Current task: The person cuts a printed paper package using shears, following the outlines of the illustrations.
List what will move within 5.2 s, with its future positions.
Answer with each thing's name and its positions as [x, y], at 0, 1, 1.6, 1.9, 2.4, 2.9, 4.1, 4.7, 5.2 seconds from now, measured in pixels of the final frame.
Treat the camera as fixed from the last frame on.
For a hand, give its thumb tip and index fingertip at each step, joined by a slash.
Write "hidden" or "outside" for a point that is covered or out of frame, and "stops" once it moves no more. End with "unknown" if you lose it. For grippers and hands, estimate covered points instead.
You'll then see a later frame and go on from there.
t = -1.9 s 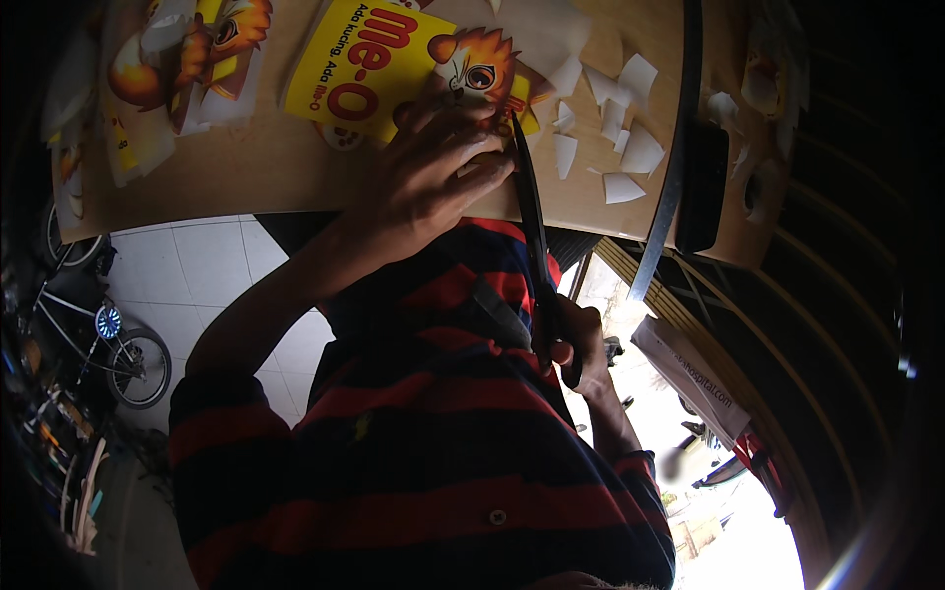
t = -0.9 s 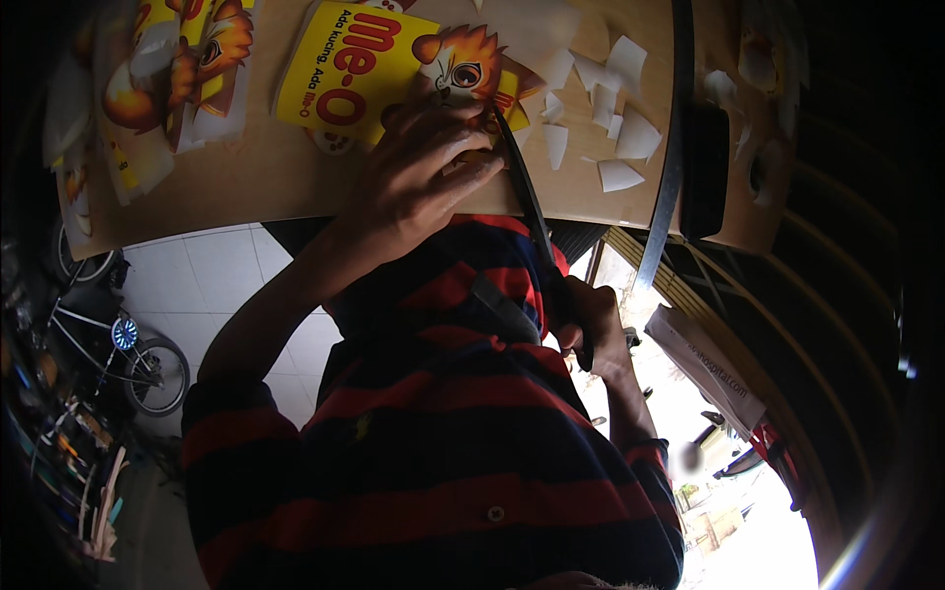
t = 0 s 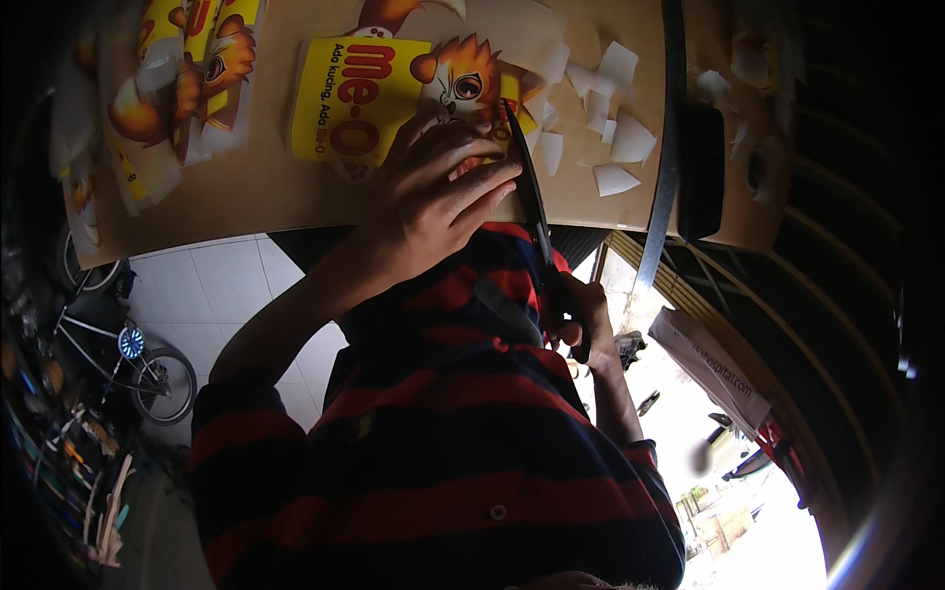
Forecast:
large black shears: [543, 239] [533, 221] [537, 222] [544, 219] [548, 219] [546, 215] [551, 218] [549, 216] [554, 227]
yellow Me-O cat printed sheet: [421, 91] [424, 104] [420, 103] [439, 130] [436, 137] [434, 139] [444, 149] stops
left hand: [498, 181]/[514, 169] [473, 88]/[454, 52] [507, 82]/[557, 42] [520, 89]/[517, 51] [522, 84]/[530, 56] [518, 93]/[531, 62] [527, 78]/[530, 39] [522, 86]/[526, 41] [513, 89]/[514, 53]
right hand: [569, 348]/[552, 313] [551, 327]/[528, 282] [551, 325]/[530, 287] [540, 320]/[529, 283] [568, 319]/[536, 275] [554, 315]/[532, 284] [552, 321]/[538, 289] [544, 309]/[536, 289] [580, 334]/[544, 312]

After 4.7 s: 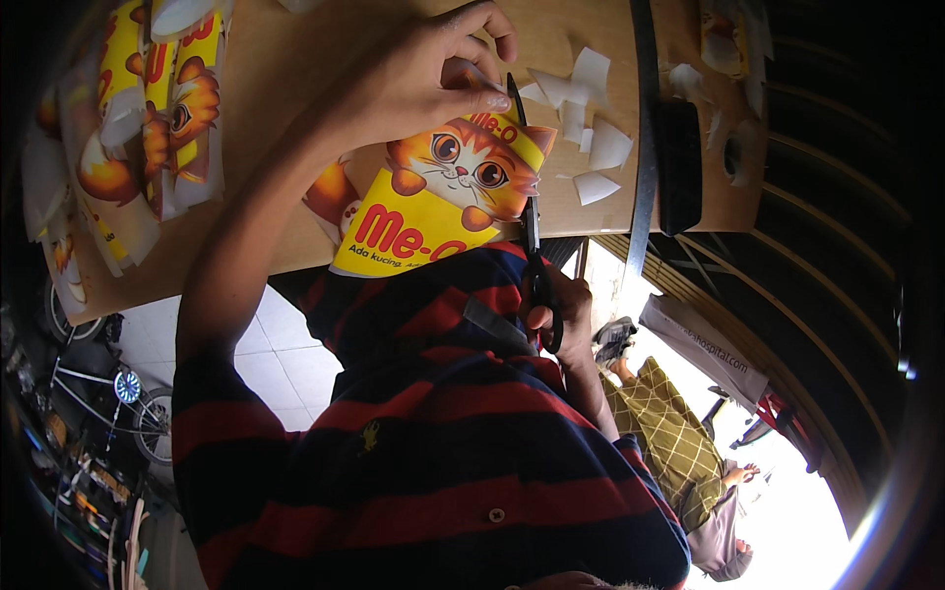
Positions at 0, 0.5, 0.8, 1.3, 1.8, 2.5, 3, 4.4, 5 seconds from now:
large black shears: [533, 229] [539, 239] [533, 257] [553, 242] [544, 269] [579, 255] [544, 295] [534, 283] [533, 284]
yellow Me-O cat printed sheet: [425, 177] [421, 181] [412, 190] [381, 175] [379, 186] [394, 153] stops
left hand: [497, 104]/[496, 55] [487, 107]/[487, 71] [499, 227]/[477, 142] [410, 215]/[454, 172] [442, 256]/[459, 153] [403, 182]/[460, 127] [467, 247]/[482, 152] [457, 240]/[490, 202] [454, 238]/[492, 208]
right hand: [538, 323]/[527, 299] [575, 344]/[537, 321] [578, 360]/[541, 332] [581, 345]/[562, 321] [574, 374]/[564, 341] [597, 355]/[582, 333] [590, 382]/[563, 359] [585, 376]/[558, 352] [584, 380]/[554, 352]

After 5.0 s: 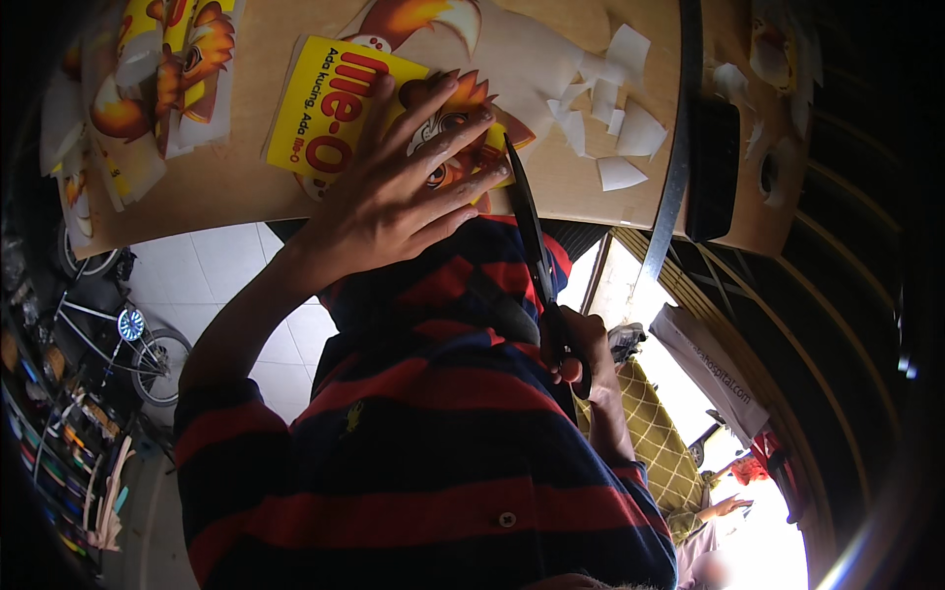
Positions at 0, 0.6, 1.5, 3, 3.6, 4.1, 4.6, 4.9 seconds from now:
large black shears: [540, 268] [542, 269] [544, 267] [550, 249] [545, 245] [543, 242] [540, 235] [554, 239]
right hand: [577, 381]/[553, 345] [581, 378]/[552, 345] [570, 377]/[559, 349] [570, 366]/[570, 330] [562, 360]/[565, 326] [558, 360]/[555, 321] [560, 358]/[535, 309] [572, 388]/[546, 320]

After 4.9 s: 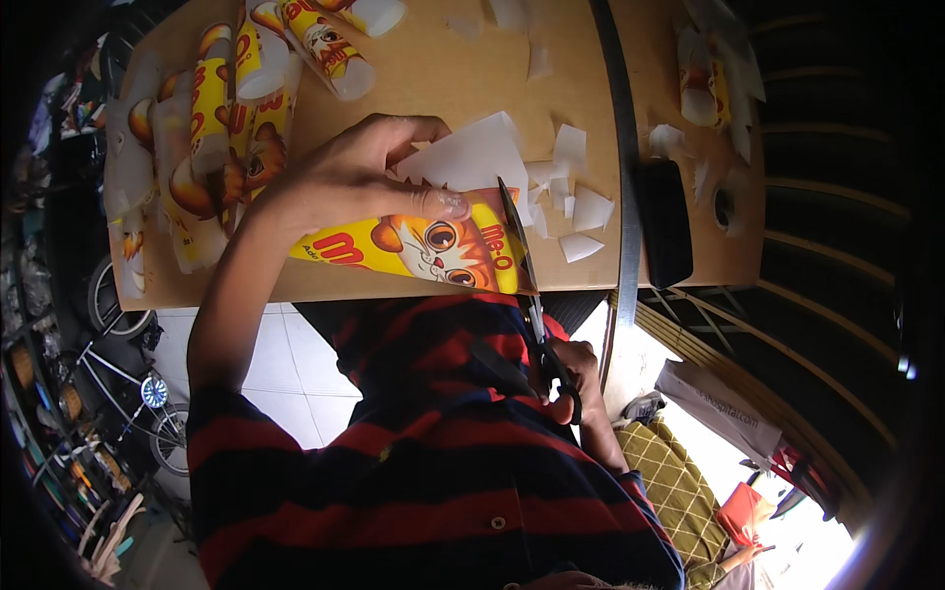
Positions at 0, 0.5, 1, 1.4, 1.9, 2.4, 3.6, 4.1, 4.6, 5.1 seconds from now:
large black shears: [534, 307] [542, 344] [539, 339] [541, 334] [543, 336] [553, 279] [548, 234] [545, 230] [539, 239] [531, 253]
yellow Me-O cat printed sheet: [406, 229] [443, 263] [458, 265] [446, 266] [446, 267] [415, 244] [422, 219] [419, 223] [391, 236] [399, 232]
left hand: [458, 214]/[447, 182] [467, 225]/[466, 198] [468, 228]/[465, 208] [463, 232]/[460, 206] [453, 240]/[451, 213] [445, 235]/[443, 198] [350, 226]/[305, 188] [353, 240]/[328, 228] [336, 254]/[312, 222] [394, 234]/[388, 194]
right hand: [560, 421]/[540, 377] [564, 443]/[532, 384] [553, 446]/[527, 383] [554, 443]/[535, 382] [557, 444]/[534, 380] [563, 401]/[538, 356] [497, 284]/[514, 282] [502, 277]/[516, 281] [509, 285]/[521, 292] [506, 304]/[519, 303]

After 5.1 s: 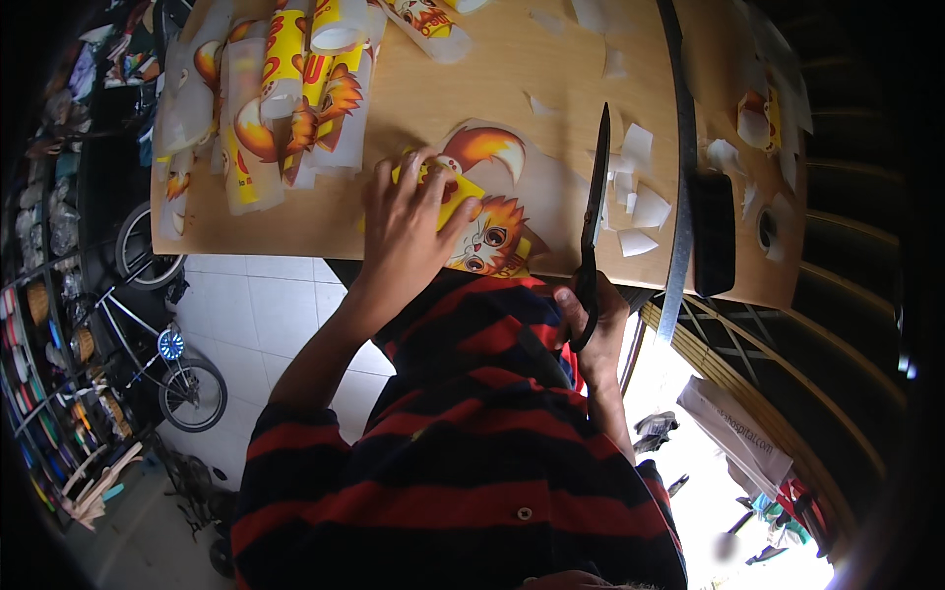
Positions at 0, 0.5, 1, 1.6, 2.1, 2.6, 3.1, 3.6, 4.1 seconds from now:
large black shears: [589, 243] [597, 319] [581, 310] [554, 302] stops
yellow Me-O cat printed sheet: [465, 204] [474, 160] stops
left hand: [460, 206]/[460, 165] [511, 170]/[519, 114] [526, 177]/[533, 108] [523, 187]/[531, 106] [530, 195]/[535, 107] stops
right hand: [561, 289]/[569, 292] [609, 405]/[589, 378] [583, 398]/[580, 378] [567, 385]/[547, 366] [564, 383]/[545, 368] [565, 383]/[547, 371] [564, 384]/[545, 371] [562, 385]/[544, 367] [563, 386]/[550, 372]

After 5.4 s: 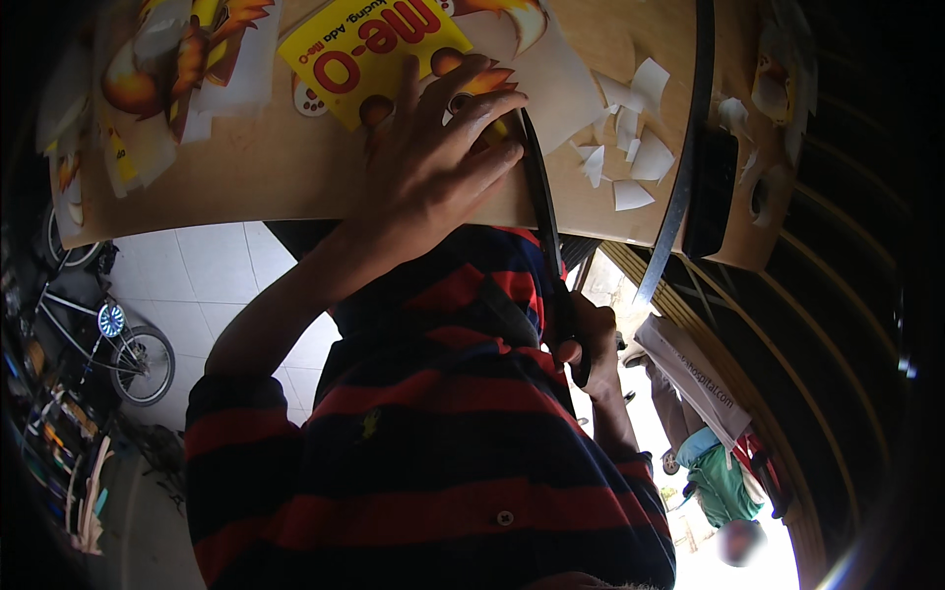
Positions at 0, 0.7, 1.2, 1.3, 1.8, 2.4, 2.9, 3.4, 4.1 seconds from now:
large black shears: [551, 248] [560, 239] [563, 238] [564, 236] [567, 232] [569, 231] [570, 227] [564, 226] [558, 220]
right hand: [568, 360]/[551, 323] [589, 355]/[576, 329] [586, 352]/[579, 325] [586, 348]/[581, 324] [599, 341]/[580, 314] [602, 337]/[589, 315] [594, 334]/[589, 312] [598, 339]/[579, 306] [587, 337]/[570, 299]

